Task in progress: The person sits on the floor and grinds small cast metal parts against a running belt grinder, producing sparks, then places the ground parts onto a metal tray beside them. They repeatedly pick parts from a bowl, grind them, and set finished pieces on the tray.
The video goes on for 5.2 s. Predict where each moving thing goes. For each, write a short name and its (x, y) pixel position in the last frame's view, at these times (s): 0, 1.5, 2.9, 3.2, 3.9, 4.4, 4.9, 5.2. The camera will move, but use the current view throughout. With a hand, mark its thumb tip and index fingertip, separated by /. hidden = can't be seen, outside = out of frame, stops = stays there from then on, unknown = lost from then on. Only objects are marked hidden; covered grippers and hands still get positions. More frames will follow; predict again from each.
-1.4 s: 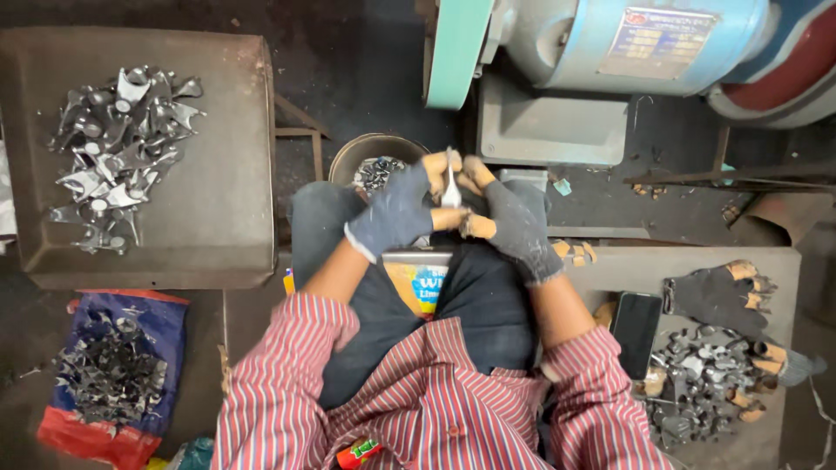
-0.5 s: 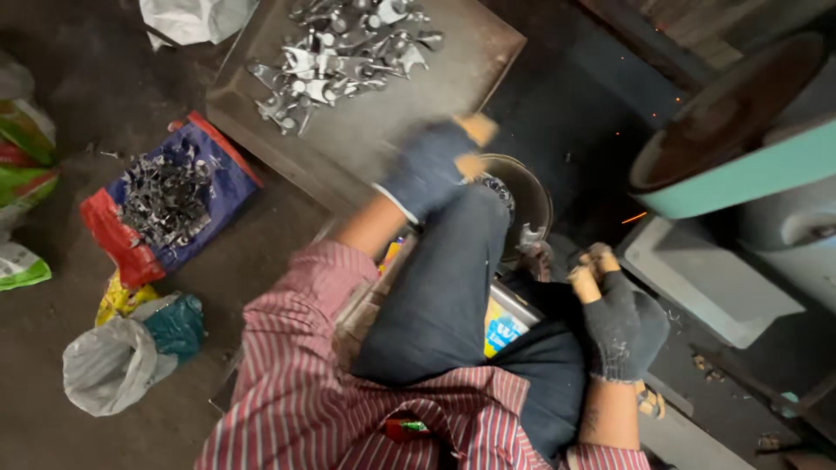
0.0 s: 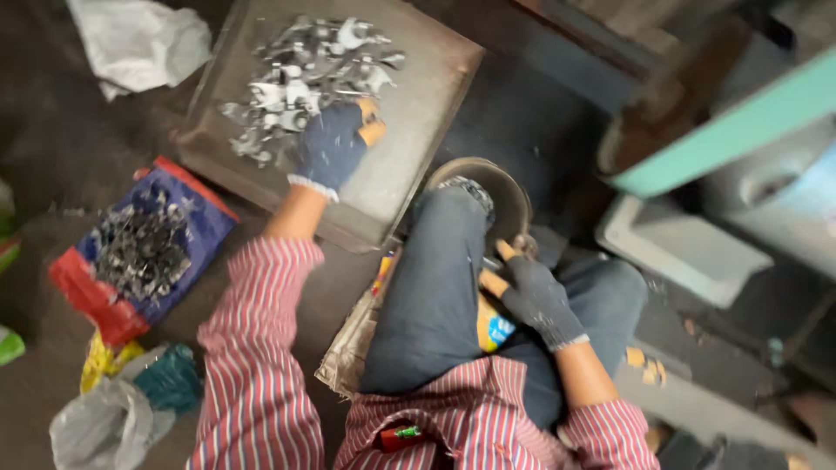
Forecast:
forked silver metal part: hidden hidden (562, 279) (594, 225) hidden hidden hidden hidden
left hand: (383, 132)/(379, 122) (583, 206)/(589, 211) (542, 298)/(561, 258) (596, 245)/(608, 232) (532, 306)/(562, 234) (552, 437)/(551, 429) (426, 172)/(398, 132) (334, 94)/(328, 82)
right hand: (482, 277)/(502, 242) (566, 222)/(572, 203) (551, 301)/(557, 281) (572, 249)/(592, 222) (581, 288)/(614, 256) (530, 370)/(507, 340) (490, 288)/(523, 242) (480, 292)/(499, 261)

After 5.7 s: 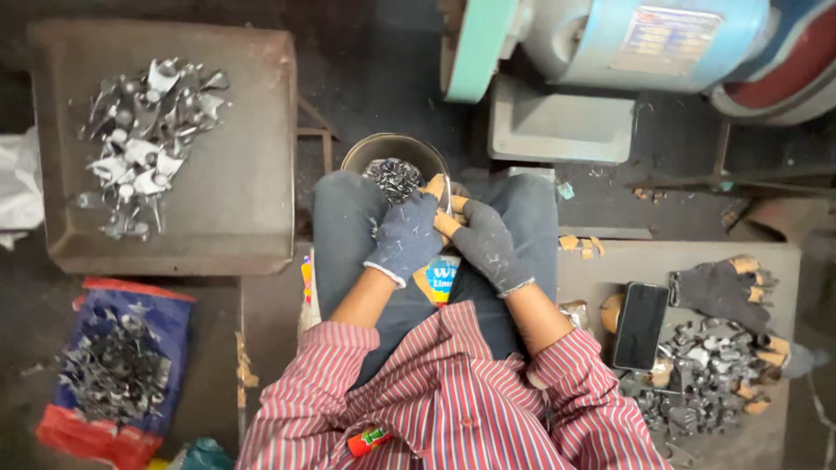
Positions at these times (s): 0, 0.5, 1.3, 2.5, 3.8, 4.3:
forked silver metal part: (445, 197) (458, 136) hidden hidden hidden hidden
left hand: (442, 227)/(437, 176) (468, 139)/(474, 126) (193, 107)/(175, 103) (474, 206)/(478, 177) (146, 121)/(141, 117) (155, 109)/(151, 109)
right hand: (436, 217)/(432, 204) (449, 152)/(446, 125) (428, 206)/(437, 178) (471, 199)/(463, 157) (410, 240)/(419, 202) (414, 245)/(424, 208)

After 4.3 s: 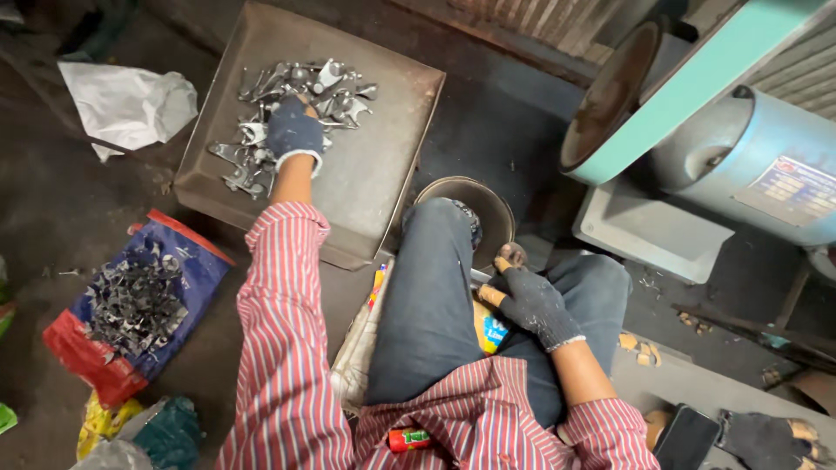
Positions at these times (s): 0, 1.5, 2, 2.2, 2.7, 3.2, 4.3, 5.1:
forked silver metal part: hidden (553, 260) (551, 208) (567, 218) hidden hidden hidden hidden
forked silver metal part: hidden hidden hidden hidden hidden (517, 250) (544, 202) (571, 221)
left hand: (309, 99)/(303, 98) (551, 291)/(567, 240) (558, 230)/(567, 212) (567, 237)/(586, 211) (317, 119)/(293, 106) (518, 272)/(518, 260) (538, 221)/(528, 211) (557, 229)/(560, 225)
right hand: (484, 292)/(500, 261) (549, 276)/(545, 258) (550, 214)/(543, 206) (557, 231)/(554, 202) (489, 274)/(502, 241) (539, 245)/(543, 226) (560, 192)/(539, 187) (585, 236)/(581, 222)

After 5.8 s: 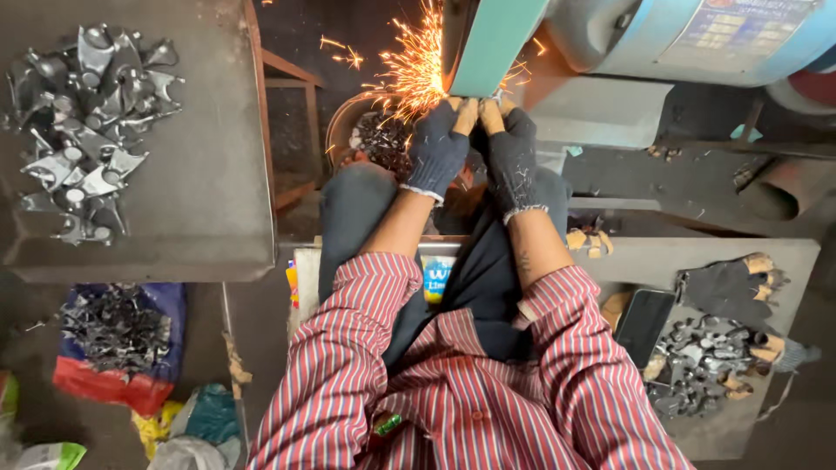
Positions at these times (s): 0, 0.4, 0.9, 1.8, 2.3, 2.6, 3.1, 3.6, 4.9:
forked silver metal part: (478, 101) (495, 138) (483, 284) (453, 95) (466, 97) (455, 96) (473, 93) (464, 92) (480, 253)
left hand: (475, 106)/(470, 106) (477, 167)/(490, 148) (464, 279)/(461, 271) (444, 115)/(444, 98) (470, 112)/(463, 103) (455, 104)/(446, 93) (465, 113)/(491, 110) (449, 101)/(450, 97) (463, 262)/(473, 228)
right hand: (488, 107)/(474, 111) (493, 153)/(498, 137) (484, 296)/(494, 251) (444, 96)/(439, 95) (471, 105)/(467, 109) (470, 88)/(445, 83) (459, 101)/(463, 106) (470, 101)/(464, 102) (475, 266)/(504, 237)

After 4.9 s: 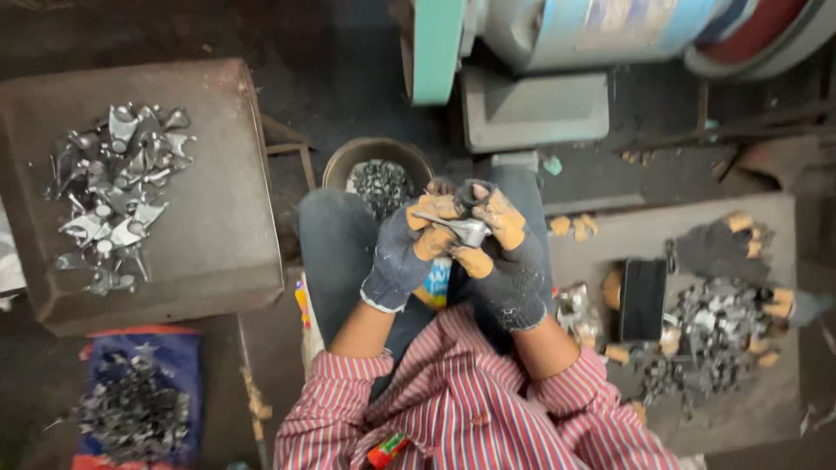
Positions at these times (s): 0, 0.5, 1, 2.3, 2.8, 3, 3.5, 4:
forked silver metal part: (460, 228) (458, 282) (456, 276) (432, 136) (440, 195) (443, 172) (430, 139) (442, 163)
left hand: (447, 240)/(451, 211) (444, 277)/(455, 246) (445, 279)/(450, 258) (440, 151)/(445, 136) (468, 223)/(456, 174) (451, 207)/(458, 172) (419, 136)/(432, 137) (449, 193)/(451, 149)
right hand: (458, 242)/(476, 205) (449, 302)/(473, 268) (456, 310)/(469, 260) (424, 154)/(425, 132) (445, 186)/(419, 184) (451, 206)/(447, 157) (429, 138)/(421, 133) (438, 185)/(440, 143)

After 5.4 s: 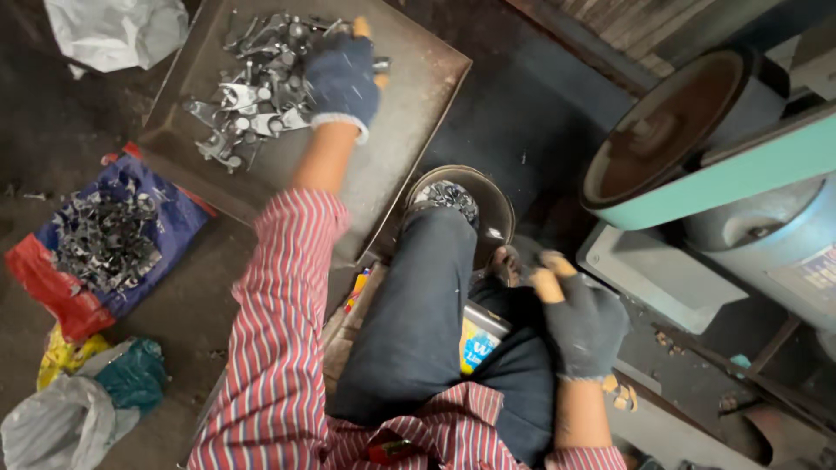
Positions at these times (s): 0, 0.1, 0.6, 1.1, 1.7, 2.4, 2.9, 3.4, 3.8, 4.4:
forked silver metal part: hidden hidden (522, 279) (552, 308) (569, 233) hidden hidden hidden hidden hidden
forked silver metal part: hidden hidden hidden hidden hidden hidden (522, 275) (563, 210) (599, 235) (607, 241)
left hand: (386, 75)/(366, 39) (367, 55)/(357, 35) (502, 288)/(519, 258) (546, 353)/(575, 293) (572, 250)/(584, 233) (374, 57)/(373, 52) (520, 303)/(524, 281) (555, 229)/(548, 219) (589, 232)/(588, 229) (605, 245)/(604, 240)
right hand: (543, 280)/(553, 267) (498, 280)/(509, 262) (506, 287)/(542, 265) (540, 312)/(519, 308) (563, 240)/(560, 223) (489, 294)/(512, 258) (535, 258)/(518, 255) (576, 206)/(551, 205) (602, 241)/(587, 233) (617, 252)/(605, 240)

